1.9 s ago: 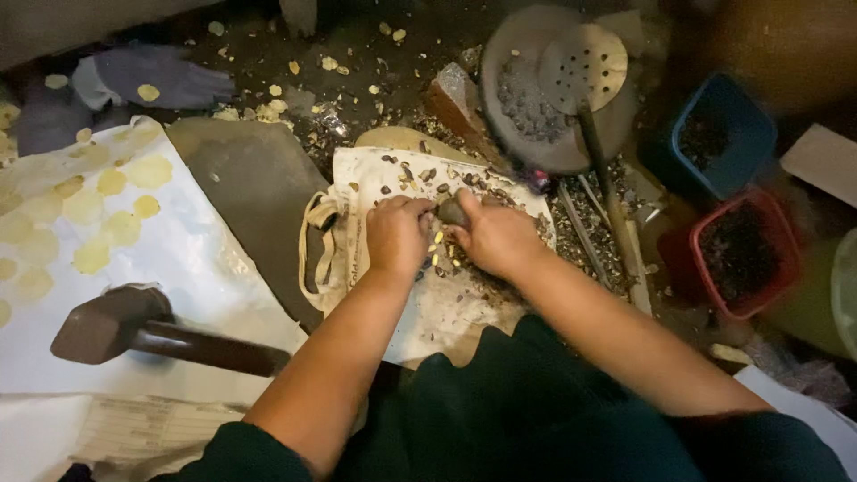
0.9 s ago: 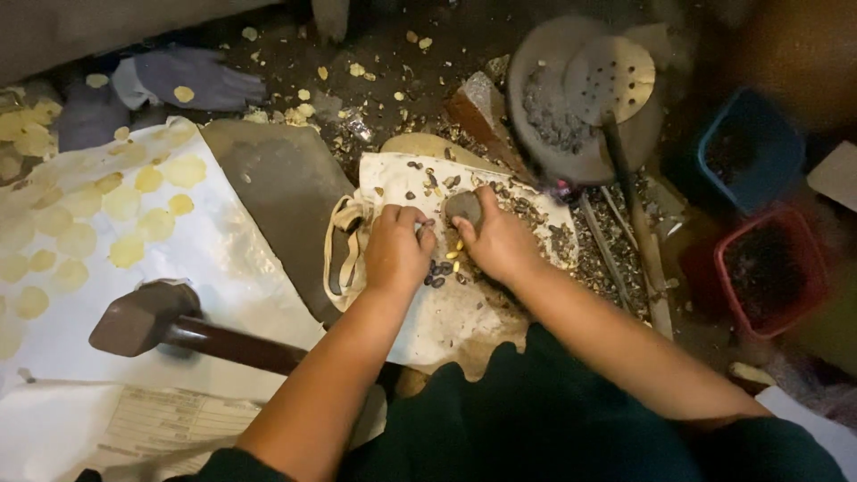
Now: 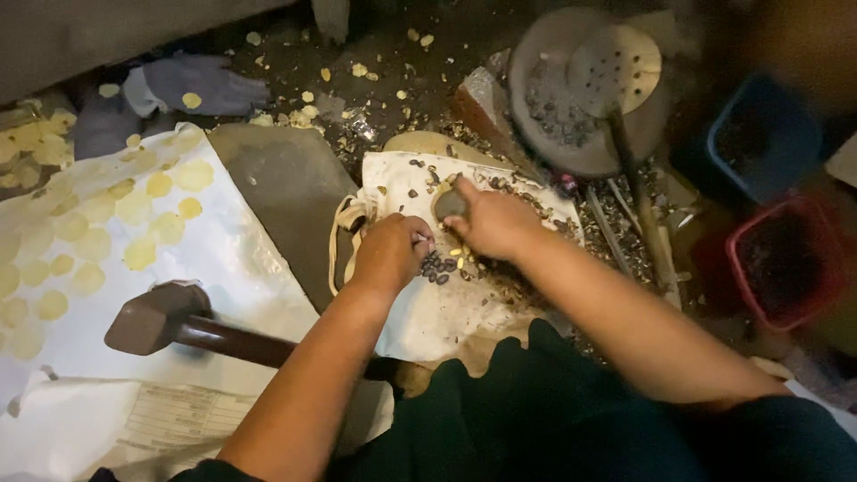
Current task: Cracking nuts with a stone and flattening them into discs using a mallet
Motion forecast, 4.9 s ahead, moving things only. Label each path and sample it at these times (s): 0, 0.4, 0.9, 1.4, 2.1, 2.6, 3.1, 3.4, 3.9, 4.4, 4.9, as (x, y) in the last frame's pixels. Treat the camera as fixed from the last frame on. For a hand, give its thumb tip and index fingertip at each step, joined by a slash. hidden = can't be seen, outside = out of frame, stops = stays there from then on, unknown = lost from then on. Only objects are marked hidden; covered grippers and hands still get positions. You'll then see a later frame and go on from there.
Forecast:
round grey stone: (451, 205) (482, 216) (458, 210) (467, 223) (465, 203) (484, 223) (470, 197) (468, 212) (463, 232) (448, 224) (466, 230)
left hand: (426, 247)/(428, 240) (441, 226)/(446, 218) (406, 274)/(410, 256) (424, 228)/(431, 223) (425, 258)/(432, 256) (429, 244)/(429, 240) (422, 268)/(423, 249) (419, 276)/(419, 263) (423, 229)/(428, 224) (422, 241)/(422, 231) (426, 233)/(425, 230)
right hand: (450, 231)/(457, 195) (483, 240)/(491, 212) (459, 233)/(465, 203) (471, 246)/(479, 216) (459, 217)/(471, 190) (485, 243)/(494, 216) (469, 218)/(477, 180) (463, 230)/(477, 203) (469, 253)/(473, 225) (453, 250)/(454, 214) (467, 253)/(478, 223)

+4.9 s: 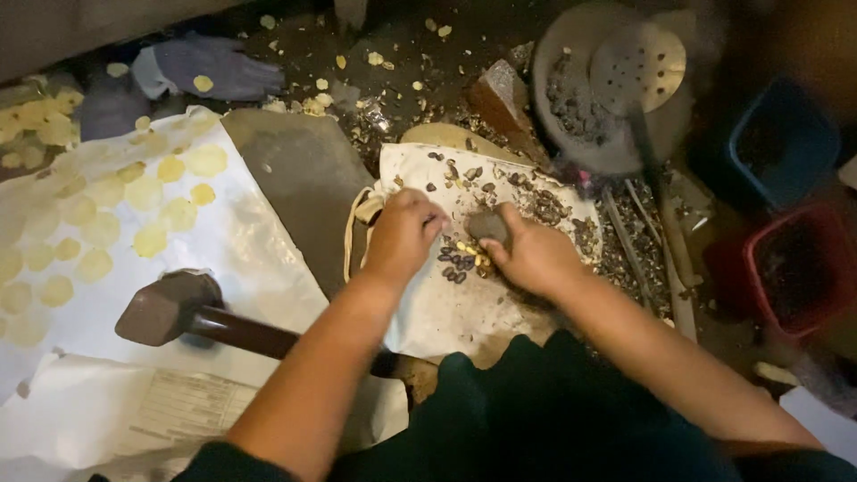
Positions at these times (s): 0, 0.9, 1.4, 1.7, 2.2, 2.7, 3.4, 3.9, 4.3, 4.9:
round grey stone: (486, 226) (482, 224) (468, 213) (479, 198) (478, 201) (481, 203) (544, 217) stops
left hand: (443, 228)/(441, 225) (445, 249)/(449, 244) (439, 232)/(433, 214) (448, 253)/(447, 244) (439, 219)/(441, 202) (444, 235)/(436, 198) (454, 231)/(461, 228) (453, 207)/(467, 209) (478, 246)/(481, 244) (479, 239)/(485, 233)
right hand: (487, 249)/(499, 219) (485, 248)/(493, 219) (470, 239)/(470, 198) (478, 217)/(489, 190) (473, 220)/(479, 180) (475, 222)/(494, 202) (509, 271)/(498, 261) (553, 244)/(555, 225) (536, 261)/(539, 255) (530, 286)/(525, 279)

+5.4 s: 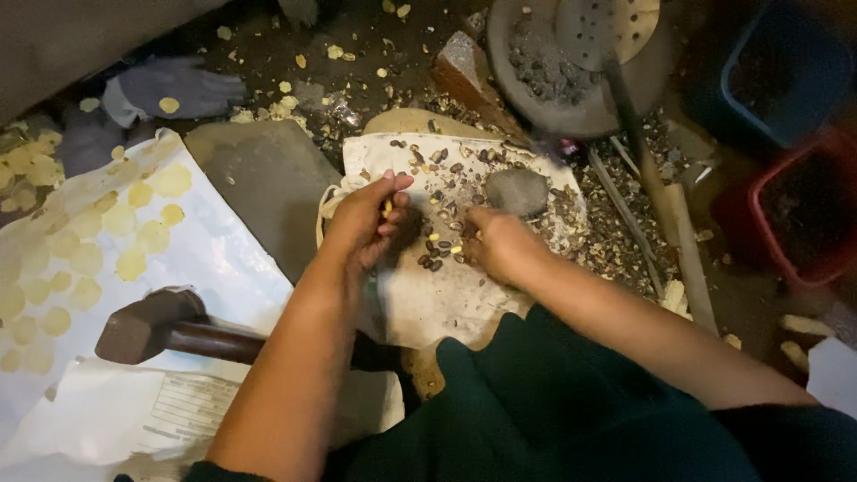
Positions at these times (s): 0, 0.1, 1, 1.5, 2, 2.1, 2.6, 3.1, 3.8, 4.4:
handful of yellow nut kernels: (388, 208) hidden hidden hidden (424, 217) (416, 215) (442, 219) (453, 228) (438, 211) (494, 255)
left hand: (390, 172)/(411, 182) (406, 193)/(413, 187) (418, 202)/(421, 195) (419, 200)/(435, 204) (426, 190)/(440, 194) (413, 183)/(428, 190) (433, 195)/(452, 189) (441, 199)/(463, 196) (436, 173)/(449, 177) (498, 235)/(510, 227)
right hand: (470, 258)/(467, 245) (475, 256)/(469, 249) (476, 253)/(478, 233) (453, 245)/(442, 227) (493, 264)/(487, 252) (491, 267)/(490, 250) (500, 220)/(500, 218) (519, 254)/(516, 238) (526, 253)/(522, 233) (499, 222)/(506, 246)

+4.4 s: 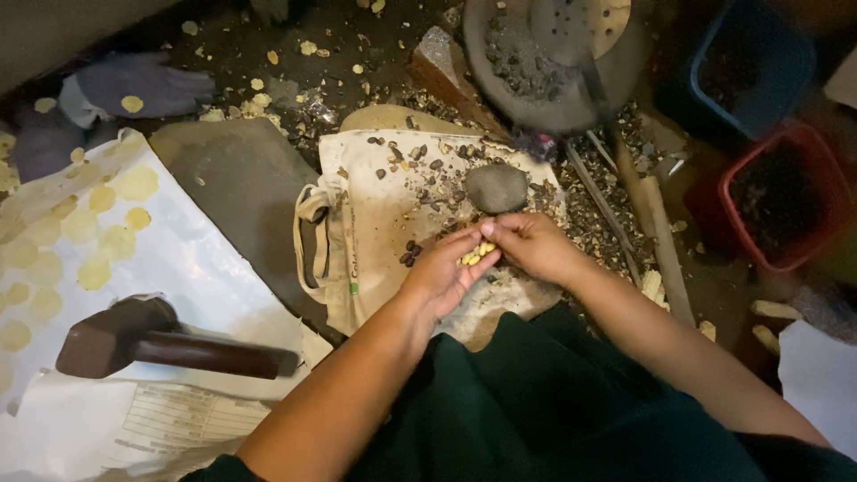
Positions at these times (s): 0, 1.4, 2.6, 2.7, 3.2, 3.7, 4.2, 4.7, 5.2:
metal mallet with dark handle: (145, 345) (145, 345) (177, 218) (155, 213) (148, 206) (63, 176) (92, 226) (157, 246) (81, 220)
left hand: (479, 233)/(491, 224) (61, 314)/(74, 302) (150, 270)/(137, 270) (141, 286)/(126, 280) (137, 292)/(121, 286) (153, 259)/(149, 253) (124, 311)/(106, 308) (118, 320)/(109, 307) (109, 316)/(100, 311)
right hand: (480, 220)/(488, 243) (247, 333)/(256, 287) (190, 246)/(229, 214) (160, 249)/(205, 219) (164, 229)/(207, 201) (89, 223)/(145, 192) (119, 257)/(166, 224) (180, 274)/(217, 242) (111, 260)/(161, 225)

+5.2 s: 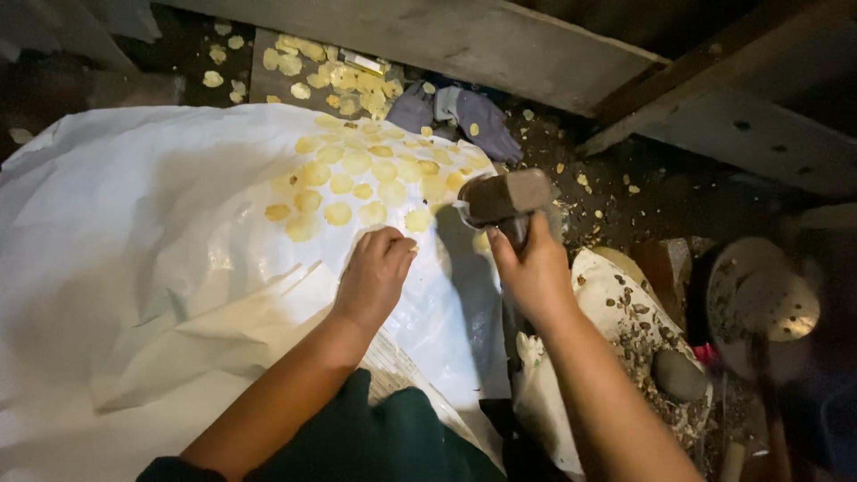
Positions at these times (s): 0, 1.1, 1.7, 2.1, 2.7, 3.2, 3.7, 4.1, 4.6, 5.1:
metal mallet with dark handle: (508, 208) (483, 219) (565, 203) (436, 257) (435, 231) (411, 238) (420, 215) (463, 184) (406, 231) (403, 216)
left hand: (412, 253)/(411, 246) (396, 264)/(394, 254) (415, 256)/(408, 248) (372, 261)/(368, 246) (374, 245)/(371, 242) (351, 257)/(350, 253) (339, 251)/(338, 247) (384, 249)/(379, 243) (334, 264)/(331, 250) (350, 249)/(346, 242)
right hand: (487, 236)/(517, 237) (470, 250)/(494, 246) (536, 249)/(546, 242) (433, 285)/(463, 262) (427, 257)/(453, 253) (411, 268)/(436, 255) (412, 246)/(439, 233) (444, 210)/(449, 264) (404, 248)/(430, 240) (394, 236)/(419, 237)

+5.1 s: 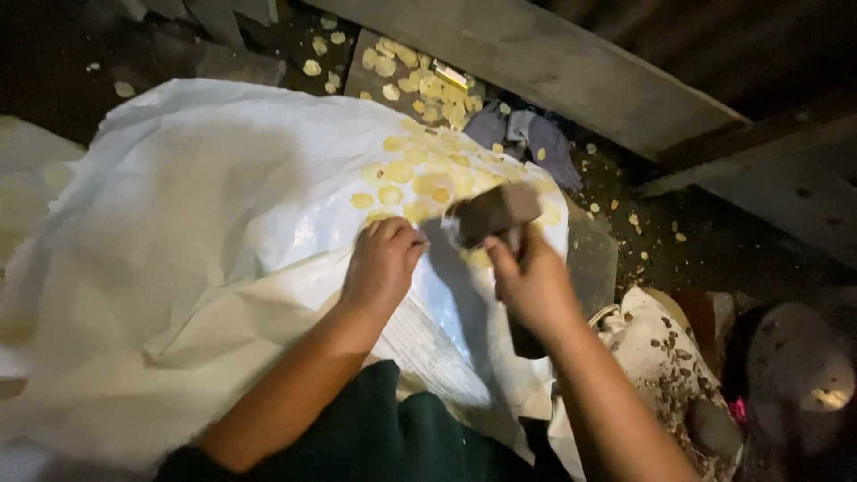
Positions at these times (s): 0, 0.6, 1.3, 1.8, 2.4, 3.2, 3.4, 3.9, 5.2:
metal mallet with dark handle: (498, 225) (454, 238) (521, 185) (422, 241) (412, 208) (407, 207) (394, 245) (427, 251) (559, 325)
left hand: (424, 248)/(421, 241) (387, 253)/(392, 244) (414, 249)/(404, 242) (363, 271)/(366, 260) (377, 254)/(368, 252) (338, 251)/(329, 228) (342, 253)/(329, 226) (358, 254)/(327, 216) (209, 295)/(264, 266)
right hand: (484, 243)/(502, 247) (447, 261)/(472, 253) (494, 221)/(517, 216) (424, 266)/(448, 253) (413, 233)/(439, 226) (402, 239)/(439, 231) (400, 272)/(427, 260) (419, 278)/(443, 266) outside

